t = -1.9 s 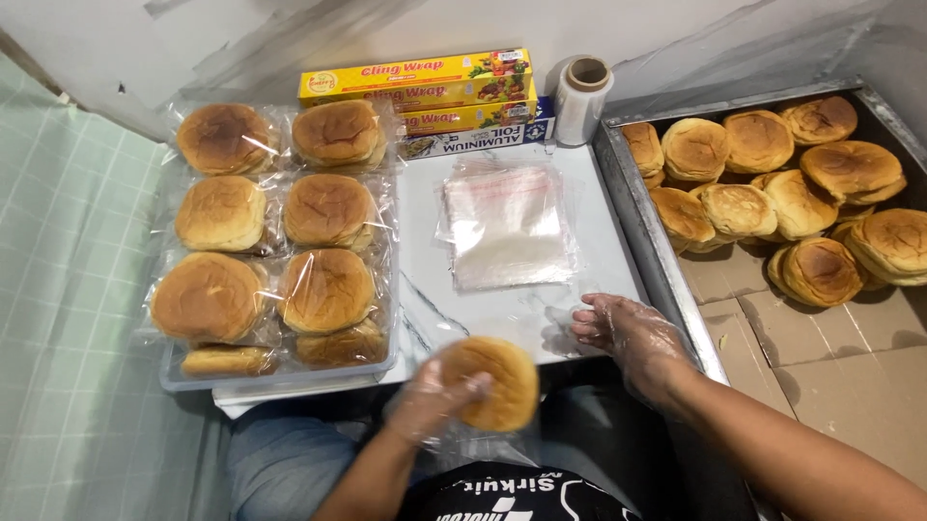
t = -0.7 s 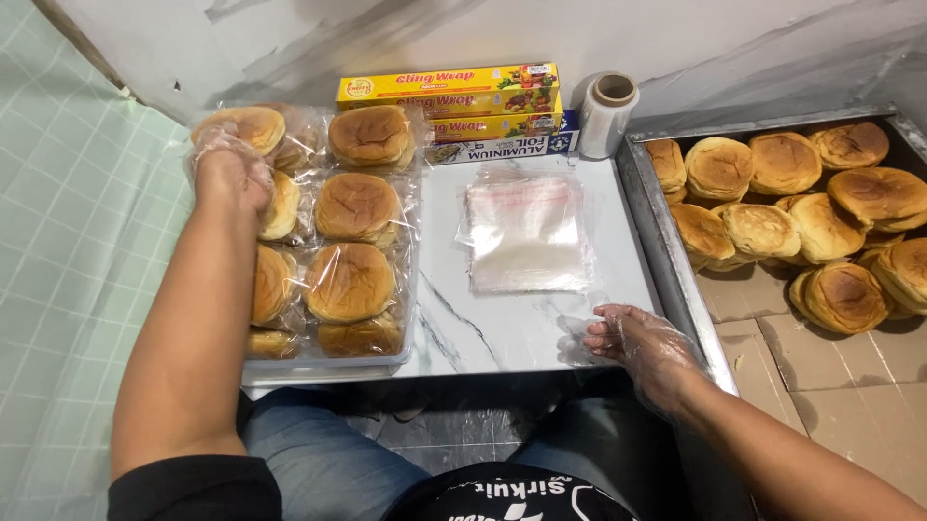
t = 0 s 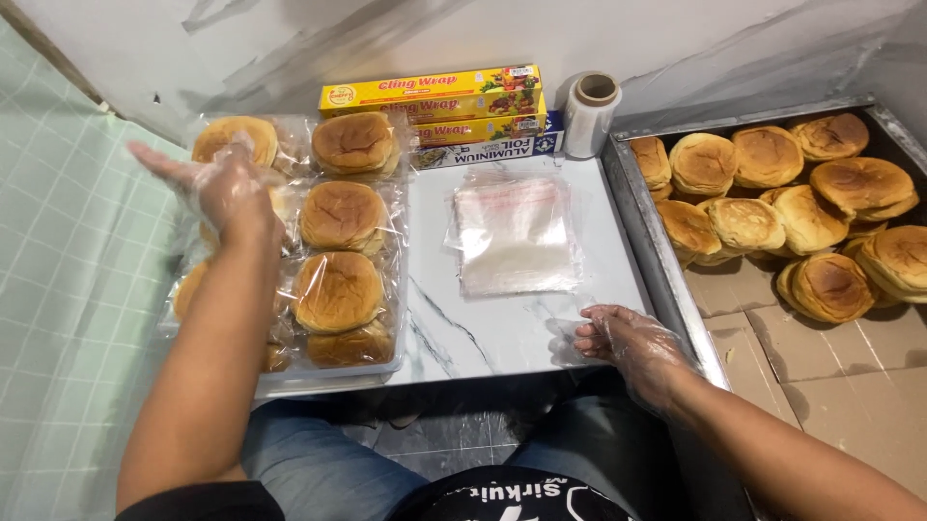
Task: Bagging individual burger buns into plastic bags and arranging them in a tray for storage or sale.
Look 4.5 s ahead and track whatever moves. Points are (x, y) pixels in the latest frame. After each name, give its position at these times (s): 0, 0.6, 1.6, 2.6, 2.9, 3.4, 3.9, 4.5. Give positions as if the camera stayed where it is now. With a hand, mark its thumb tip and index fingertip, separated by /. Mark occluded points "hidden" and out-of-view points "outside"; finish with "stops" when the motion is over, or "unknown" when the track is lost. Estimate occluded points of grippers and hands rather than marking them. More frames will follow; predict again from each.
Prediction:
clear plastic bag: (514, 236) (514, 236) (523, 220) (535, 234) (573, 283) (571, 306) (574, 312) (569, 326)
left hand: (236, 149)/(139, 153) (555, 307)/(551, 282) (535, 256)/(531, 238) (541, 257)/(536, 256) (590, 336)/(599, 324) (537, 244)/(542, 224) (565, 276)/(554, 273) (549, 277)/(534, 280)
right hand: (597, 315)/(587, 315) (576, 336)/(569, 333) (571, 389)/(557, 389) (605, 296)/(587, 284) (612, 288)/(613, 267) (610, 300)/(606, 279) (620, 293)/(618, 278) (609, 328)/(613, 325)

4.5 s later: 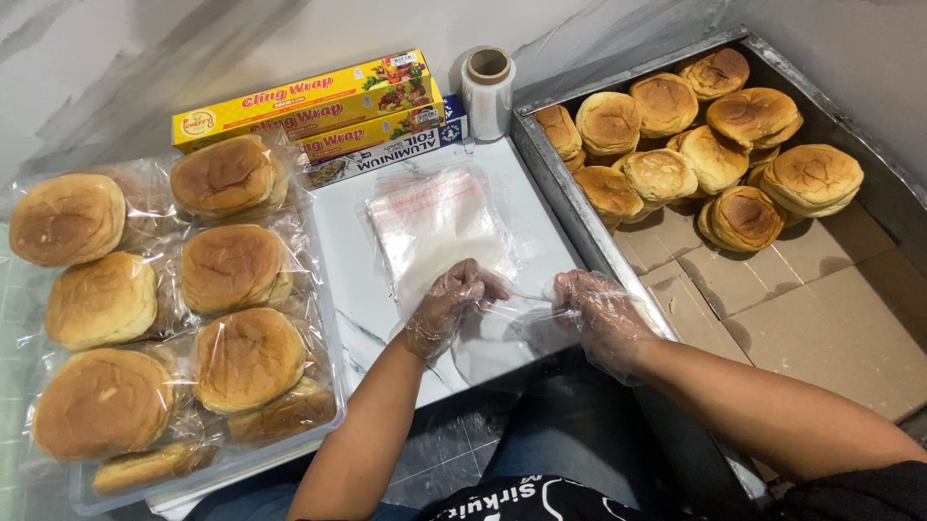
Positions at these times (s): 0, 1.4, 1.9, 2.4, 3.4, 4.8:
clear plastic bag: (519, 330) (520, 320) (523, 319) (533, 323) (527, 336) (530, 303)
left hand: (486, 283)/(471, 288) (475, 264)/(477, 289) (476, 275)/(470, 286) (495, 297)/(499, 281) (490, 280)/(488, 283) (495, 279)/(505, 250)
right hand: (558, 317)/(562, 313) (579, 268)/(571, 291) (586, 269)/(577, 295) (595, 275)/(573, 290) (589, 282)/(568, 305) (536, 379)/(515, 283)

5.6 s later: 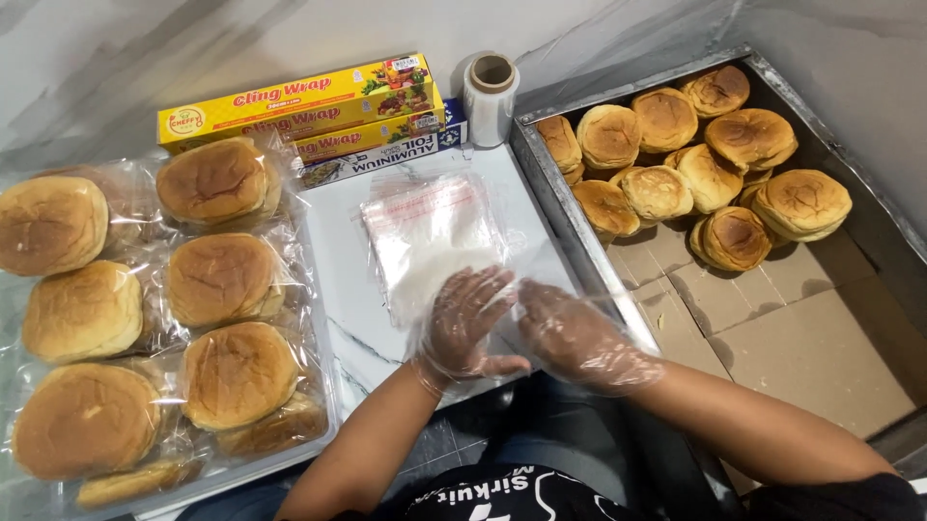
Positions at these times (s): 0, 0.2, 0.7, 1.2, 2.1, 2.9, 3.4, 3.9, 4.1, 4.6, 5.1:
clear plastic bag: (533, 311) (536, 309) (517, 321) (538, 312) (534, 326) (538, 328) (536, 331) (533, 329) (533, 330) (522, 318) (533, 330)
dark-topped burger bun: (736, 237) (736, 237) (736, 237) (736, 237) (745, 237) (737, 235) (738, 231) (767, 211) (648, 265) (530, 324) (534, 327)
left hand: (534, 359)/(517, 295) (527, 351)/(521, 304) (516, 339)/(525, 319) (522, 334)/(534, 302) (481, 293)/(487, 264) (486, 295)/(494, 272) (486, 294)/(493, 273) (486, 295)/(494, 272) (486, 294)/(493, 271) (484, 304)/(501, 278) (534, 324)/(537, 298)
right hand: (510, 344)/(520, 326) (506, 339)/(506, 320) (500, 360)/(493, 293) (504, 330)/(487, 298) (733, 248)/(755, 226) (714, 253)/(773, 215) (734, 250)/(738, 203) (771, 223)/(791, 185) (679, 261)/(665, 237) (548, 354)/(519, 328) (548, 364)/(530, 347)

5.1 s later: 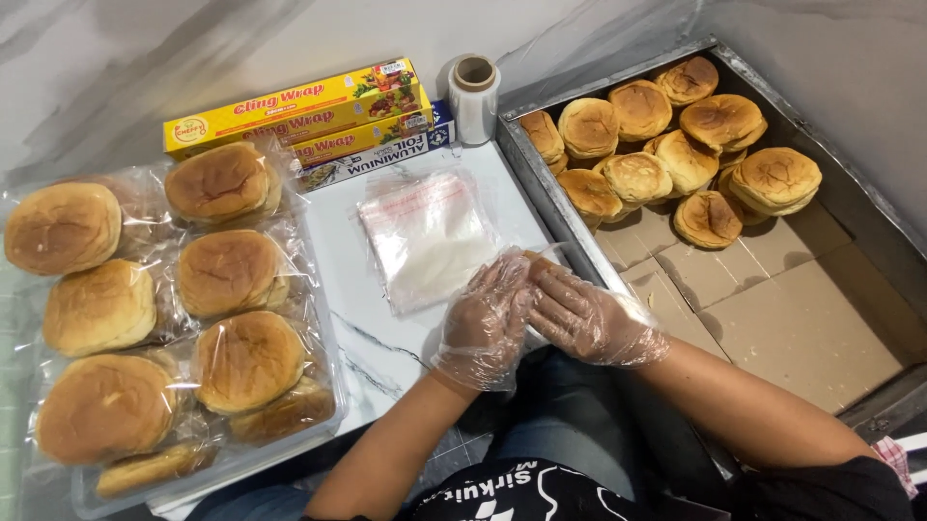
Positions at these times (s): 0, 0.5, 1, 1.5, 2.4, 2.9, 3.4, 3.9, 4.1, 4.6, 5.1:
clear plastic bag: (521, 297) (525, 314) (516, 361) (511, 379) (481, 299) (498, 313) (498, 332) (501, 325) (501, 328) (487, 323) (457, 360)
dark-topped burger bun: (521, 289) (517, 302) (520, 345) (511, 368) (471, 320) (494, 330) (501, 345) (506, 339) (507, 345) (483, 323) (447, 345)
left hand: (523, 292)/(524, 268) (567, 320)/(555, 295) (451, 353)/(412, 299) (471, 345)/(482, 318) (458, 322)/(457, 305) (453, 322)/(440, 297) (446, 313)/(443, 313) (465, 317)/(453, 296) (454, 314)/(459, 312) (427, 314)/(432, 317) (435, 403)/(426, 383)
right hand: (537, 325)/(520, 312) (529, 344)/(528, 323) (545, 437)/(526, 388) (532, 403)/(510, 405) (530, 327)/(507, 278) (545, 304)/(510, 295) (531, 315)/(506, 290) (528, 288)/(533, 289) (532, 281)/(533, 291) (531, 281)/(534, 284) (510, 364)/(508, 358)

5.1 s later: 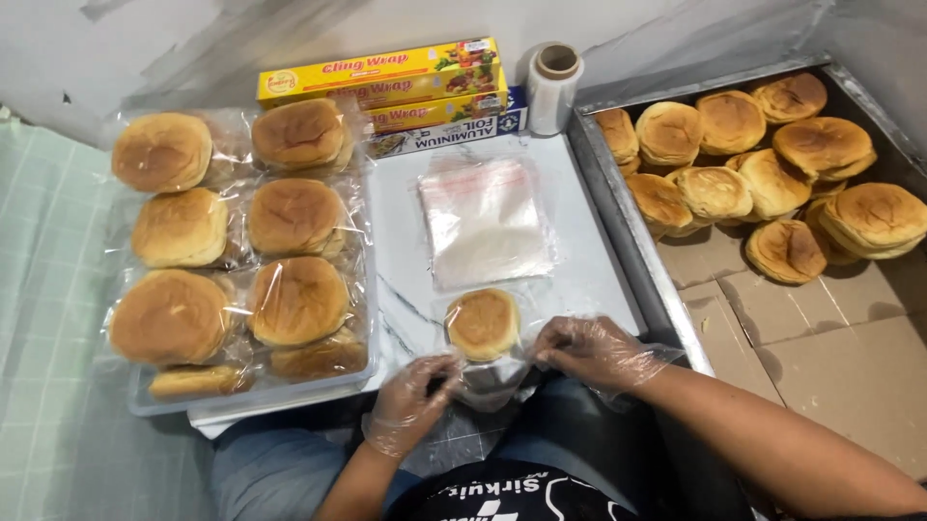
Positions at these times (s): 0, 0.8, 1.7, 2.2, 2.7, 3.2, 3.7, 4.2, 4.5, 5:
clear plastic bag: (488, 342) (499, 344) (500, 358) (521, 328) (505, 372) (261, 352) (422, 380) (517, 365) (523, 371) (483, 355)
dark-topped burger bun: (482, 323) (499, 341) (498, 353) (517, 319) (501, 363) (255, 350) (416, 373) (515, 359) (521, 365) (478, 343)
left hand: (459, 380)/(454, 357) (461, 351)/(453, 368) (471, 359)/(474, 367) (485, 371)/(456, 315) (498, 348)/(495, 344) (201, 374)/(200, 363) (388, 380)/(367, 343) (509, 366)/(498, 329) (524, 371)/(523, 353) (485, 343)/(475, 335)
right hand: (541, 356)/(540, 351) (543, 346)/(551, 351) (518, 380)/(494, 351) (542, 323)/(534, 302) (527, 368)/(506, 347) (550, 317)/(532, 300) (551, 351)/(525, 307) (543, 372)/(518, 315) (544, 361)/(519, 326) (530, 371)/(515, 343)

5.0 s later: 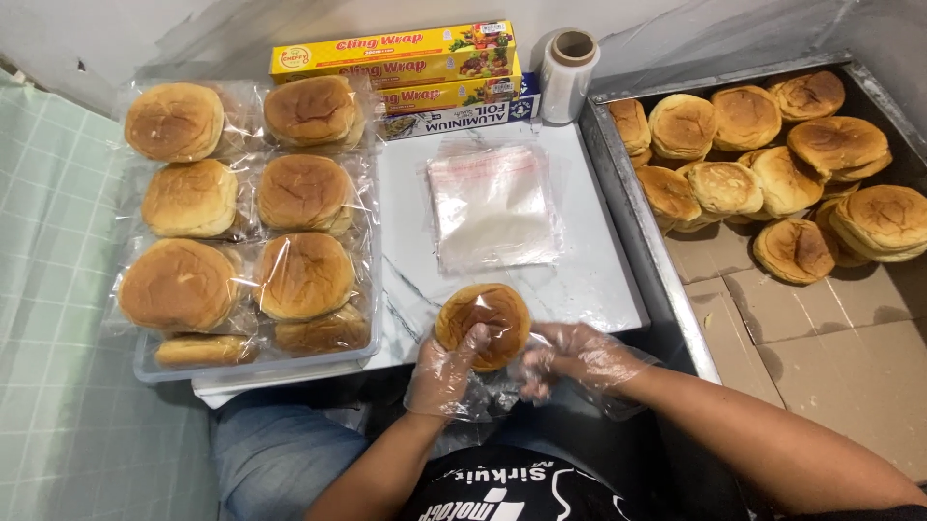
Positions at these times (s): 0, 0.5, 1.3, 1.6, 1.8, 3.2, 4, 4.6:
clear plastic bag: (487, 337) (303, 260) (292, 191) (298, 195) stops
dark-topped burger bun: (482, 326) (298, 256) (284, 188) stops
left hand: (490, 324)/(480, 317) (295, 272)/(297, 275) (305, 200)/(203, 239) (307, 209)/(189, 280) (450, 229)/(401, 217) (527, 249)/(516, 222) (505, 242)/(506, 231) (493, 226)/(490, 223)
right hand: (533, 355)/(519, 328) (525, 387)/(506, 354) (531, 389)/(511, 361) (536, 395)/(513, 365) (535, 395)/(513, 369) (541, 389)/(519, 373) stops

